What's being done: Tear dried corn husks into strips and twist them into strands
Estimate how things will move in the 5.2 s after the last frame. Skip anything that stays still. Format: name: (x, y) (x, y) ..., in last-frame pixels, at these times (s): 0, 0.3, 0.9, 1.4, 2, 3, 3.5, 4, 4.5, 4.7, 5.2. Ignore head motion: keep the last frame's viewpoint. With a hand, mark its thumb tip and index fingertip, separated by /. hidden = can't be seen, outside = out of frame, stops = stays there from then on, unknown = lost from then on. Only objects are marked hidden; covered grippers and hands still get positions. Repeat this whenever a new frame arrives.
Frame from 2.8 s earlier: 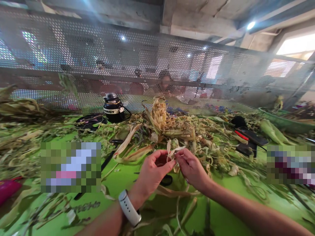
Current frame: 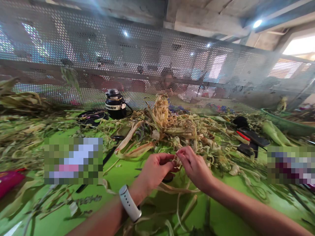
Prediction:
thin pale corn husk strand: (177, 159) (176, 158) (175, 154) (172, 152) (168, 152) (176, 160) (175, 157) (176, 156) (178, 161) (176, 157) (176, 152)
left hand: (182, 161)/(180, 159) (182, 162)/(178, 157) (175, 155)/(172, 152) (173, 153)/(170, 149) (171, 151)/(168, 148) (181, 165)/(180, 165) (179, 161)/(178, 161) (177, 158)/(176, 159) (182, 163)/(180, 165) (180, 160)/(179, 159) (180, 158)/(178, 155)
right hand: (180, 154)/(178, 155) (176, 153)/(176, 156) (176, 153)/(176, 155) (174, 155)/(176, 161) (171, 164)/(171, 167) (179, 161)/(175, 160) (178, 157)/(178, 156) (181, 155)/(180, 154) (181, 158)/(177, 158) (180, 160)/(177, 159) (182, 151)/(180, 153)

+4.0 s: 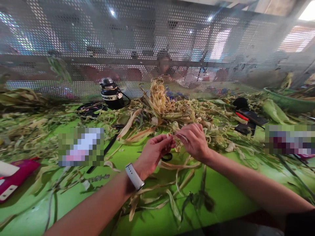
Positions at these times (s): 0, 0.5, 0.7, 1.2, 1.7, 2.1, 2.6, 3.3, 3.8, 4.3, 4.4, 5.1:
left hand: (175, 138)/(173, 139) (179, 142)/(178, 145) (177, 140)/(177, 140) (177, 138)/(175, 136) (178, 139)/(176, 140) (178, 141)/(175, 142) (179, 141)/(175, 139) (171, 139)/(169, 135) (174, 141)/(167, 137) (175, 141)/(167, 138) (175, 142)/(170, 141) (172, 144)/(173, 141)
right hand: (178, 135)/(177, 135) (178, 138)/(175, 139) (178, 140)/(175, 140) (179, 133)/(178, 134) (174, 138)/(176, 137) (173, 141)/(173, 142) (176, 133)/(178, 135) (179, 135)/(178, 133) (173, 140)/(175, 136) (174, 139)/(176, 131) (175, 139)/(175, 132) (173, 142)/(174, 136)

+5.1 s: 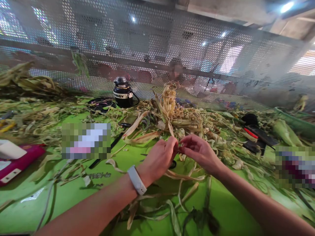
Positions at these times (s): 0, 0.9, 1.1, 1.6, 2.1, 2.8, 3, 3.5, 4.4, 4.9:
thin pale corn husk strand: (175, 142) (182, 155) (184, 161) (183, 151) (181, 144) (180, 138) (177, 137) (177, 138) (173, 139) (180, 147)
left hand: (178, 152)/(180, 149) (190, 166)/(187, 167) (192, 175)/(191, 176) (190, 154)/(183, 162) (185, 149)/(183, 149) (183, 144)/(182, 143) (180, 141)/(181, 139) (182, 143)/(183, 140) (176, 134)/(175, 133) (187, 160)/(189, 161)
right hand: (180, 150)/(181, 144) (182, 148)/(182, 149) (181, 150)/(183, 151) (183, 142)/(190, 153) (188, 139)/(193, 152) (190, 141)/(191, 152) (180, 151)/(177, 153) (181, 146)/(181, 156) (181, 150)/(180, 158) (181, 148)/(176, 146)

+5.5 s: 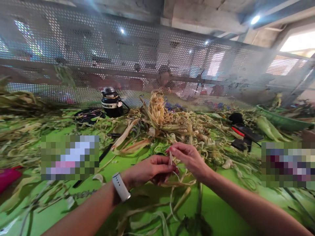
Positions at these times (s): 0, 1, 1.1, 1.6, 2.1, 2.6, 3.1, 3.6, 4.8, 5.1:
thin pale corn husk strand: (171, 161) (163, 146) (163, 146) (162, 148) (164, 147) (165, 149) (163, 145) (169, 153) (166, 145) (165, 146)
left hand: (176, 166)/(177, 174) (164, 144)/(169, 144) (165, 146)/(169, 145) (164, 144)/(168, 146) (167, 147)/(167, 150) (168, 148)/(167, 152) (162, 143)/(164, 150) (175, 158)/(174, 165) (167, 147)/(169, 145) (166, 147)/(167, 144)
right hand: (171, 149)/(169, 156) (165, 159)/(167, 167) (162, 160)/(163, 167) (169, 158)/(174, 163) (169, 151)/(172, 158) (170, 151)/(173, 159) (172, 148)/(175, 157) (174, 145)/(172, 151) (177, 140)/(179, 151) (167, 154)/(167, 159)

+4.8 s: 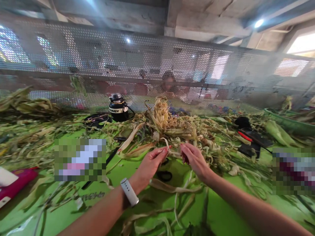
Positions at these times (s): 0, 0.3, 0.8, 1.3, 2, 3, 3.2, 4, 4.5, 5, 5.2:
thin pale corn husk strand: (170, 149) (168, 150) (168, 150) (170, 153) (168, 152) (170, 148) (168, 149) (177, 152) (171, 150) (168, 150) (165, 148)
left hand: (170, 151)/(172, 149) (170, 152)/(170, 149) (170, 152)/(170, 152) (172, 153)/(173, 153) (170, 151)/(170, 152) (169, 151)/(171, 152) (172, 154)/(171, 155) (178, 160)/(175, 161) (171, 152)/(172, 154) (171, 152)/(173, 153) (168, 149)/(170, 153)
right hand: (180, 145)/(182, 156) (171, 159)/(171, 164) (172, 156)/(170, 159) (169, 163)/(167, 163) (173, 157)/(173, 163) (176, 149)/(176, 152) (177, 151)/(176, 149) (177, 151)/(176, 155) (178, 153)/(179, 156) (170, 160)/(170, 165) (171, 159)/(171, 163)

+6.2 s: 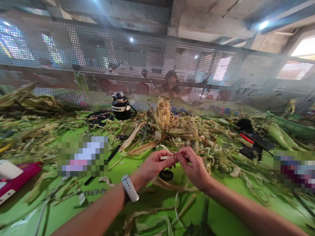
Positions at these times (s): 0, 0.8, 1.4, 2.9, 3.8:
thin pale corn husk strand: (173, 157) (174, 152) (170, 153) (175, 151) (167, 149)
left hand: (178, 160)/(176, 161) (176, 157)/(172, 155) (173, 156)/(169, 156) (176, 156)/(175, 151) (170, 150)/(162, 145)

